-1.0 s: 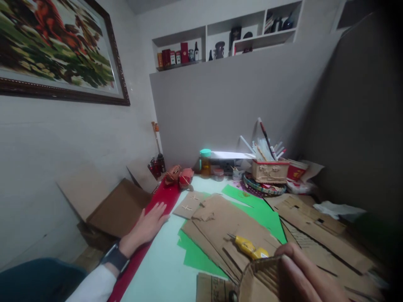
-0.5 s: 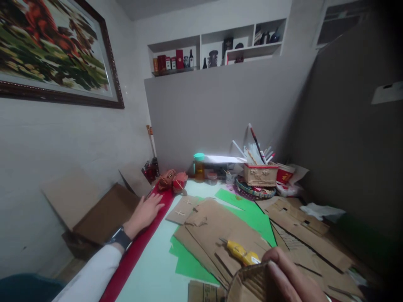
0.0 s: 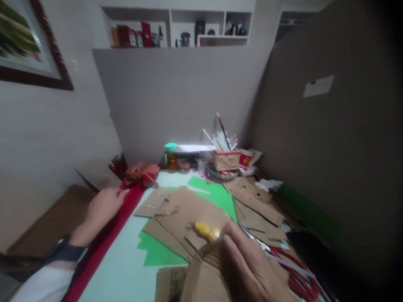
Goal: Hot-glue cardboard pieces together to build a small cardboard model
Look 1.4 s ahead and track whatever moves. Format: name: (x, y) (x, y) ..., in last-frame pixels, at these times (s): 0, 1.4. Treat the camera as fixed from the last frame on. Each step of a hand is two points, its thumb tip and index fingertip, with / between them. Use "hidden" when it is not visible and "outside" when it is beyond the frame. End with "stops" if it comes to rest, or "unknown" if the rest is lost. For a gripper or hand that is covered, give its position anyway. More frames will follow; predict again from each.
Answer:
curved cardboard model: (208, 275) (217, 283)
left hand: (135, 194)/(130, 194) (215, 238)/(209, 235)
right hand: (228, 242)/(224, 256) (230, 269)/(221, 245)

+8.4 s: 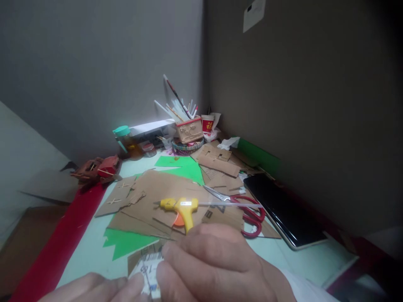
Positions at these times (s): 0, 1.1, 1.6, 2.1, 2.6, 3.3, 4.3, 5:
curved cardboard model: (150, 277) (154, 279) (156, 275) (158, 264) (166, 270) (173, 284) outside (155, 288)
red-handled scissors: (242, 207) (242, 207) (242, 207) (242, 207) (242, 207) (242, 207) (242, 207) (234, 200)
right hand: (149, 297)/(159, 269) (167, 287)/(159, 268) (148, 280)/(148, 260) (179, 255)/(164, 231) (170, 218)/(166, 202) (168, 219)/(165, 219) (140, 293)/(141, 250) (255, 217)/(241, 210)

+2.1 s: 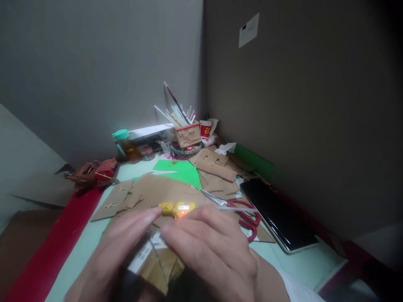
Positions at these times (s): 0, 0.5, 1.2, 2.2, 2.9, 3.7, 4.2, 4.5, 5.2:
curved cardboard model: (156, 264) (164, 271) (170, 285) outside (152, 291) outside outside outside outside
red-handled scissors: (238, 211) (238, 211) (238, 211) (238, 211) (230, 205) (258, 206) (234, 240) (215, 269) outside
left hand: (145, 268)/(152, 229) (165, 230)/(166, 203) (180, 232)/(187, 221) unknown
right hand: (177, 253)/(164, 231) (168, 219)/(165, 205) (166, 221)/(164, 221) (138, 295)/(139, 252) (250, 221)/(237, 214) (276, 199)/(264, 197) unknown

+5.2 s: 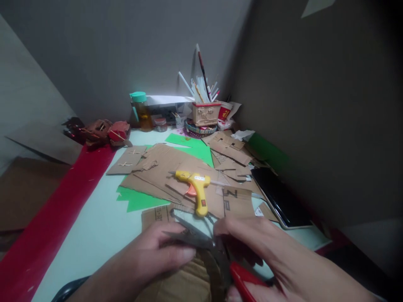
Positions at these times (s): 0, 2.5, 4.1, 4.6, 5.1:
curved cardboard model: (183, 279) (178, 293) hidden (177, 226) (171, 216)
red-handled scissors: (229, 265) (273, 257) (222, 166) (235, 166) (235, 166)
left hand: (203, 245)/(218, 234) (198, 253)/(197, 283) unknown
right hand: (226, 292)/(223, 261) (249, 246)/(250, 245) (218, 172)/(220, 170) (179, 201)/(177, 204) (170, 205)/(172, 170)

